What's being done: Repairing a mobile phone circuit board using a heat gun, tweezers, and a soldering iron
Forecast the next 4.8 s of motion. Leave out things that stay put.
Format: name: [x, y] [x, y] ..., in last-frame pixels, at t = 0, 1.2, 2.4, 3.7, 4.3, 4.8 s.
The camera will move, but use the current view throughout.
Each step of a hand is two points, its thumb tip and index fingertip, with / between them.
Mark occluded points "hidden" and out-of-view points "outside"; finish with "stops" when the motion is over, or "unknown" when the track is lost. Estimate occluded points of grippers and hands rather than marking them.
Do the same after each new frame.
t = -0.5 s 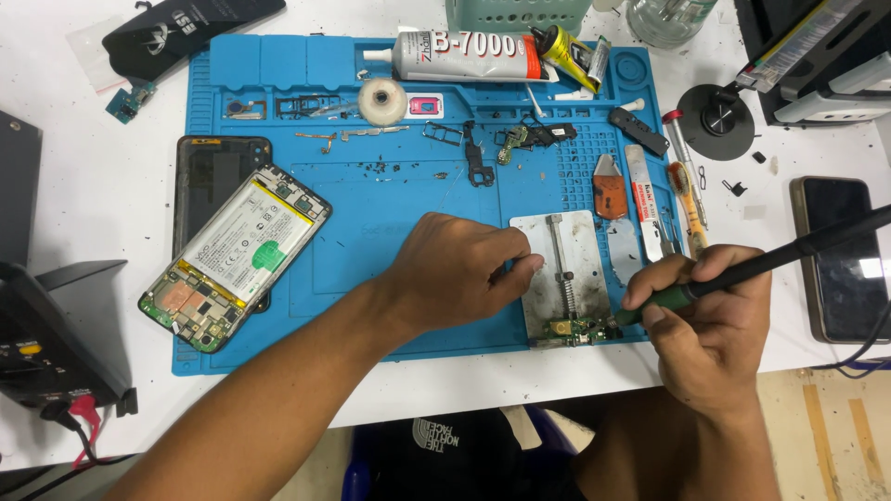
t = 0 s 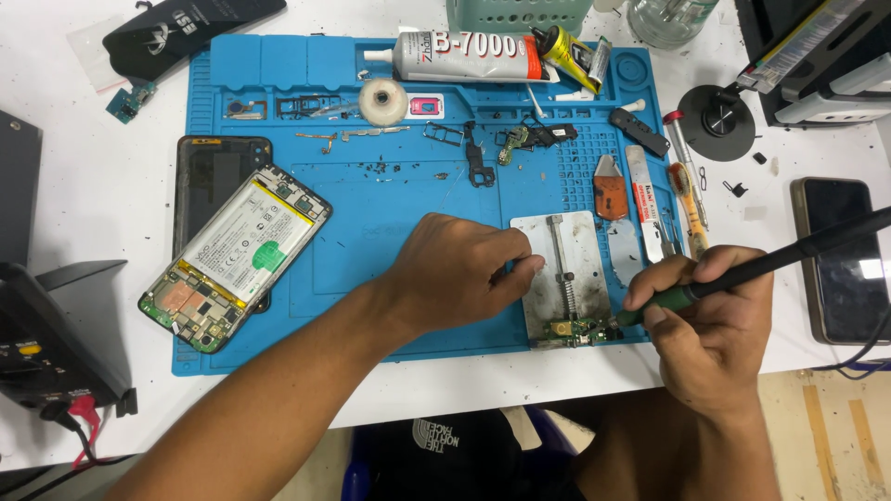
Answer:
black soldering iron with green grip: [752, 269] [754, 267] [753, 268] [754, 268] [756, 270] [768, 283]
right hand: [655, 310]/[702, 282] [655, 310]/[702, 283] [654, 310]/[703, 283] [655, 310]/[705, 283] [658, 310]/[709, 283] [668, 313]/[726, 293]

